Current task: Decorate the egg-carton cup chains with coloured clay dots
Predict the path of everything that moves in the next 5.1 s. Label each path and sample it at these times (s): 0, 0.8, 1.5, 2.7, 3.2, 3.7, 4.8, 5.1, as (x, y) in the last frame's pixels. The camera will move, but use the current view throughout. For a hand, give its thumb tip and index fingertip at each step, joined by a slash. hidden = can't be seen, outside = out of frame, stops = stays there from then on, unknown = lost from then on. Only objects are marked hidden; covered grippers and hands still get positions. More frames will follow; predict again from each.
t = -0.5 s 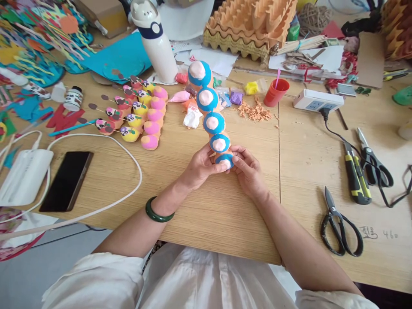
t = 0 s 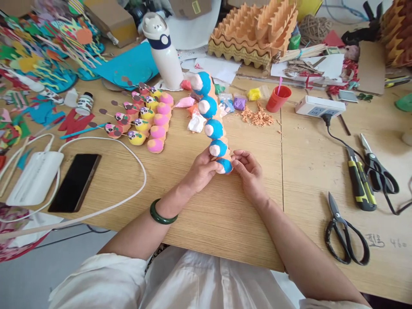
blue egg-carton cup chain with pale dots: (213, 127) (225, 117) (215, 124) (224, 126) (225, 126) (224, 126) (218, 130) (215, 129)
left hand: (225, 166)/(225, 151) (237, 174)/(231, 145) (231, 163)/(231, 155) (240, 171)/(232, 150) (231, 160)/(234, 155) (233, 164)/(235, 153) (235, 168)/(233, 152) (232, 166)/(231, 153)
right hand: (232, 159)/(233, 153) (237, 157)/(233, 161) (231, 162)/(230, 164) (238, 157)/(231, 164) (239, 157)/(231, 162) (240, 156)/(233, 162) (235, 160)/(230, 165) (231, 162)/(229, 168)

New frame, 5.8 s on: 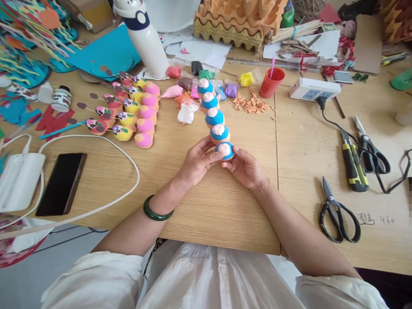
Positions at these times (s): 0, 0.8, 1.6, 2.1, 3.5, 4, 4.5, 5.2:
blue egg-carton cup chain with pale dots: (214, 118) (212, 114) (231, 129) (230, 137) (208, 164) (219, 155) (216, 162) (216, 170)
left hand: (225, 152)/(221, 139) (223, 149)/(223, 140) (233, 167)/(232, 151) (204, 130)/(211, 131) (214, 137)/(214, 151) (227, 149)/(223, 133) (226, 160)/(219, 134) (170, 141)/(163, 125)
right hand: (230, 142)/(227, 149) (227, 151)/(223, 158) (231, 146)/(236, 134) (224, 150)/(228, 137) (214, 156)/(216, 169) (227, 146)/(227, 162) (237, 140)/(230, 154) (214, 151)/(224, 137)

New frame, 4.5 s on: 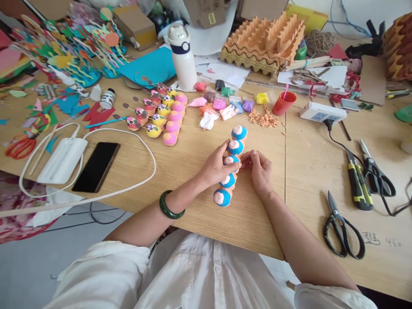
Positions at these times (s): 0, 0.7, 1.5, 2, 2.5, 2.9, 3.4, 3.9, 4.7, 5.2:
blue egg-carton cup chain with pale dots: (230, 165) (229, 173) (202, 161) (172, 124) (170, 129) (166, 132) (172, 131) (165, 119) stops
pink egg-carton cup chain: (176, 118) (176, 118) (164, 123) (150, 123) (165, 141) (189, 139) (242, 159) (239, 159) (238, 159) (236, 163)
left hand: (240, 164)/(234, 142) (192, 142)/(188, 128) (163, 152)/(154, 140) (160, 172)/(141, 158) (164, 188)/(148, 174) (190, 176)/(185, 161) (178, 130)/(175, 120) (172, 118)/(168, 112) (142, 148)/(140, 139) (242, 141)/(240, 148)
right hand: (252, 147)/(243, 160) (229, 155)/(237, 145) (197, 140)/(202, 137) (176, 114)/(175, 111) (178, 124)/(178, 121) (189, 131)/(185, 142) (237, 160)/(234, 165) (233, 160)/(232, 166) (233, 160)/(231, 167) (236, 164)/(228, 167)

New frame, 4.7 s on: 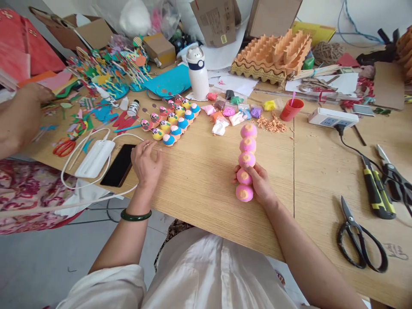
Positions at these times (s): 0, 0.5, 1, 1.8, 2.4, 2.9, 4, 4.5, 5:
pink egg-carton cup chain: (247, 160) (247, 162) (244, 152) (239, 164) (238, 166) (237, 164) stops
bag of purple clay: (256, 112) (256, 112) (256, 112) (256, 112) (256, 112) (255, 113) (268, 106) (265, 123) (264, 131)
left hand: (160, 150)/(159, 142) (251, 143)/(249, 151) (246, 144)/(243, 157) (244, 158)/(239, 157) (247, 160)/(243, 159) (247, 159)/(242, 159) (241, 154)/(242, 154) (246, 155)/(246, 148) (231, 144)/(235, 141)
right hand: (242, 161)/(240, 168) (245, 164)/(238, 168) (248, 160)/(248, 163) (248, 164)/(248, 168) (263, 130)/(258, 129) (257, 118)/(252, 115) (275, 93)/(270, 111) (266, 125)/(262, 126) (273, 127)/(264, 135)

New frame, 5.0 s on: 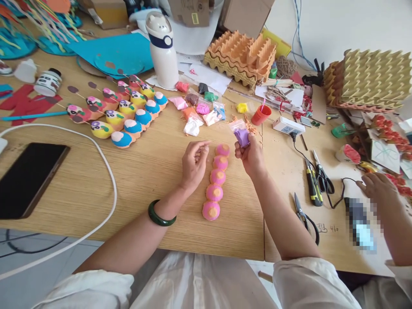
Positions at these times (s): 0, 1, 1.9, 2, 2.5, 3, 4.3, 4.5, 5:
bag of purple clay: (241, 135) (217, 147) (216, 159) (212, 160) (214, 154) (220, 148) (226, 145) (228, 146) (220, 157)
left hand: (207, 147)/(211, 143) (218, 146)/(216, 147) (222, 149)/(219, 153) (218, 149)/(217, 155) (224, 152)/(220, 153) (221, 148)/(220, 147) (222, 165)/(219, 148) (226, 163)/(220, 146) (226, 154)/(222, 152)
right hand: (247, 131)/(240, 139) (229, 137)/(222, 154) (222, 146)/(224, 155) (218, 149)/(221, 156) (225, 143)/(225, 155) (229, 141)/(229, 153) (236, 140)/(232, 153) (239, 141)/(235, 153) (230, 149)/(227, 156)

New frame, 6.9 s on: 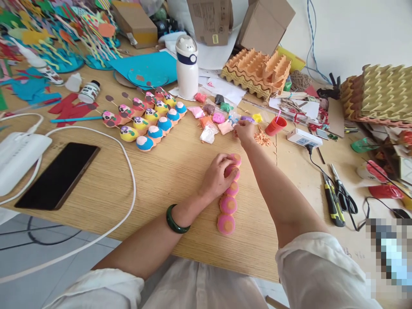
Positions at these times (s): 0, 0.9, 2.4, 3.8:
bag of pale peach clay: (226, 127) (253, 165) (245, 176) (242, 186)
left hand: (236, 168)/(237, 164) (228, 160)/(232, 161) (242, 168)/(240, 174) (242, 170)/(235, 177)
right hand: (233, 126)/(235, 122) (256, 153)/(259, 162) (263, 173)/(253, 180) (247, 185)/(243, 184)

